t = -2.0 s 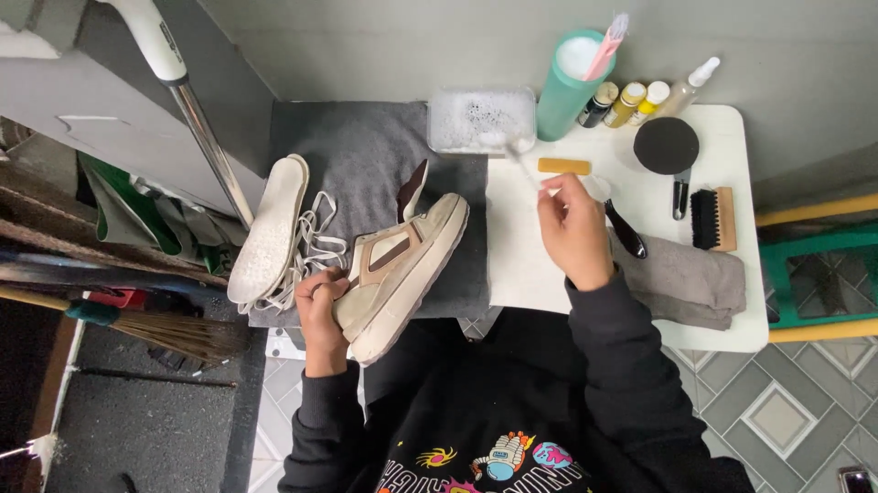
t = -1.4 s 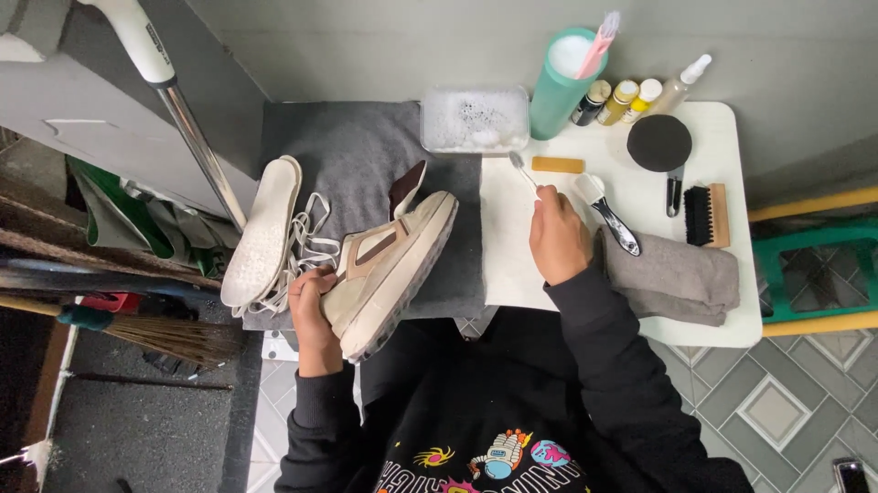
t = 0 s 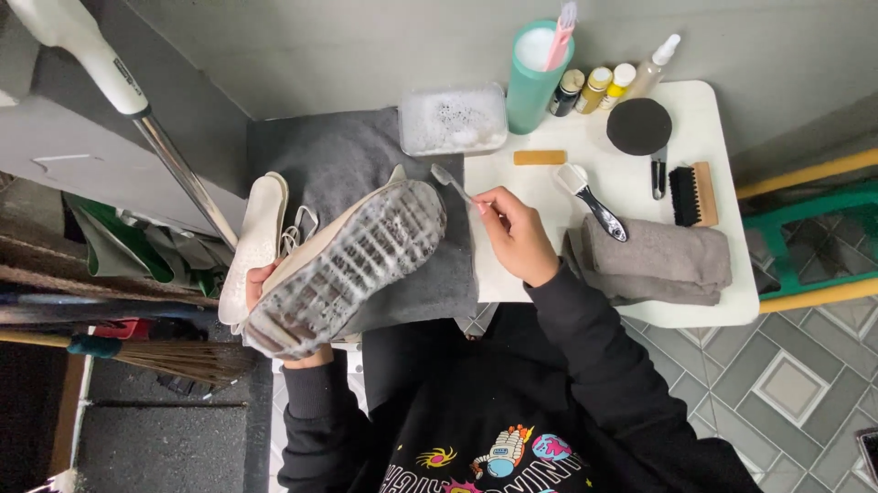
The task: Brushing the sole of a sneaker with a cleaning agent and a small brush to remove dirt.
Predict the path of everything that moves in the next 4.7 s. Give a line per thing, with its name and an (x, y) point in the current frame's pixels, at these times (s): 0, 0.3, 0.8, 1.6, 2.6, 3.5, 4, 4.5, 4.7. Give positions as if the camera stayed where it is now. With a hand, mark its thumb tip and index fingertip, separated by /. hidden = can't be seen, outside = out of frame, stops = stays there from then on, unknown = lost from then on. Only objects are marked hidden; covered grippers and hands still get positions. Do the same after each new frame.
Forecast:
beige and brown sneaker: (347, 267) (346, 273) (343, 262) (341, 273) (344, 268) (378, 263) (386, 259) stops
small clear toothbrush: (460, 190) (459, 210) (467, 243) (495, 231) (493, 235) (371, 244) (366, 268) (364, 300) (382, 285)
left hand: (282, 263)/(289, 266) (281, 265)/(290, 267) (278, 267)/(290, 267) (257, 271)/(270, 264) (259, 280)/(281, 271) (316, 232)/(326, 234) (328, 218)/(339, 223) (332, 214)/(343, 222) (333, 213)/(344, 218)
right hand: (485, 206)/(474, 203) (484, 233)/(471, 232) (493, 270)/(474, 271) (511, 255)/(504, 250) (473, 277)/(505, 242) (404, 247)/(390, 247) (408, 264)/(400, 267) (404, 282)/(397, 286) (421, 273)/(408, 279)

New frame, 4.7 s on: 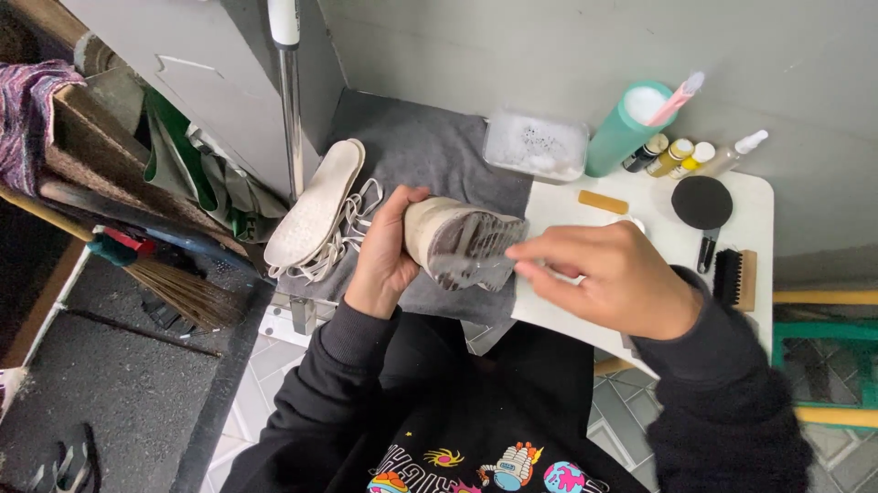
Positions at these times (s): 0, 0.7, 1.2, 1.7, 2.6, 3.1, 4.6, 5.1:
small clear toothbrush: (483, 262) (488, 237) (456, 272) (506, 215) (507, 221) (459, 285) (556, 201) (502, 238)
left hand: (428, 189)/(434, 196) (417, 185)/(422, 195) (417, 177)/(421, 188) (422, 185)/(426, 195) (428, 184)/(431, 191) (428, 181)/(431, 190) (406, 188)/(414, 198) (407, 188)/(416, 198)
right hand: (523, 261)/(510, 262) (506, 257)/(503, 252) (483, 288)/(477, 287) (533, 239)/(519, 240) (535, 246)/(526, 241) (489, 293)/(481, 287) (564, 225)/(565, 219) (520, 251)/(514, 244)

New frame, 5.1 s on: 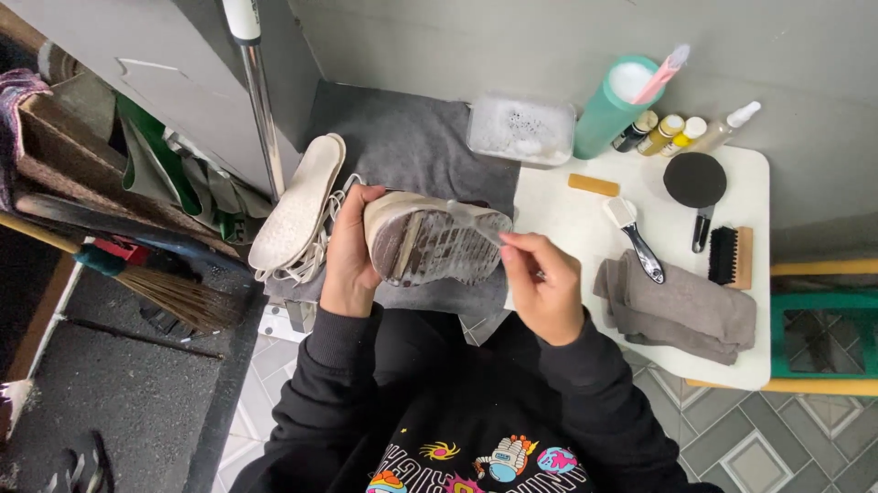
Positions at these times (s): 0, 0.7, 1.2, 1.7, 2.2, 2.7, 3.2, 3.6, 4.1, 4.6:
beige and brown sneaker: (434, 240) (433, 229) (434, 230) (433, 229) (431, 236) (432, 240) (431, 239) (431, 243) (439, 254) (454, 257)
small clear toothbrush: (484, 231) (430, 290) (457, 231) (440, 279) (523, 198) (547, 177) (544, 188) (536, 196) (495, 260) (494, 288)
left hand: (384, 184)/(394, 194) (379, 178)/(387, 187) (380, 177)/(388, 187) (377, 175)/(383, 185) (375, 185)/(381, 196) (375, 190)/(384, 200) (372, 189)/(384, 198) (374, 192)/(386, 200) (397, 205)/(400, 208) (424, 211)/(426, 219)
right hand: (503, 243)/(496, 237) (457, 298)/(456, 300) (480, 253)/(476, 250) (462, 294)/(459, 293) (549, 226)/(539, 224) (553, 201)/(554, 198) (552, 215)/(553, 215) (552, 221)/(550, 218) (526, 291)/(512, 288) (530, 327)/(528, 331)

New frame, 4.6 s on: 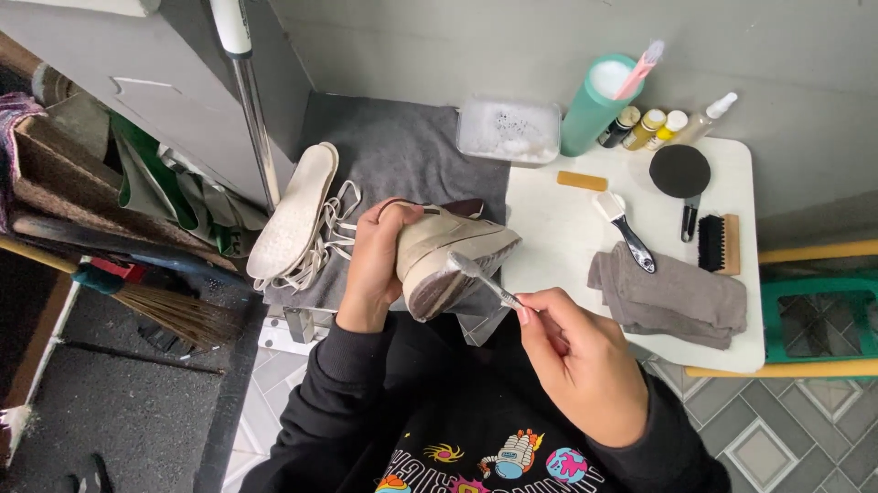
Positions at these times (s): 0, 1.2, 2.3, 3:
beige and brown sneaker: (447, 255) (431, 265) (435, 259) (433, 236)
small clear toothbrush: (487, 281) (522, 173) (479, 276) (460, 252)
left hand: (417, 212)/(418, 220) (397, 225)/(390, 230) (399, 218)/(385, 235) (388, 183)/(398, 191)
right hand: (523, 317)/(522, 321) (535, 193)/(533, 188) (509, 303)/(501, 303) (482, 275)/(477, 273)

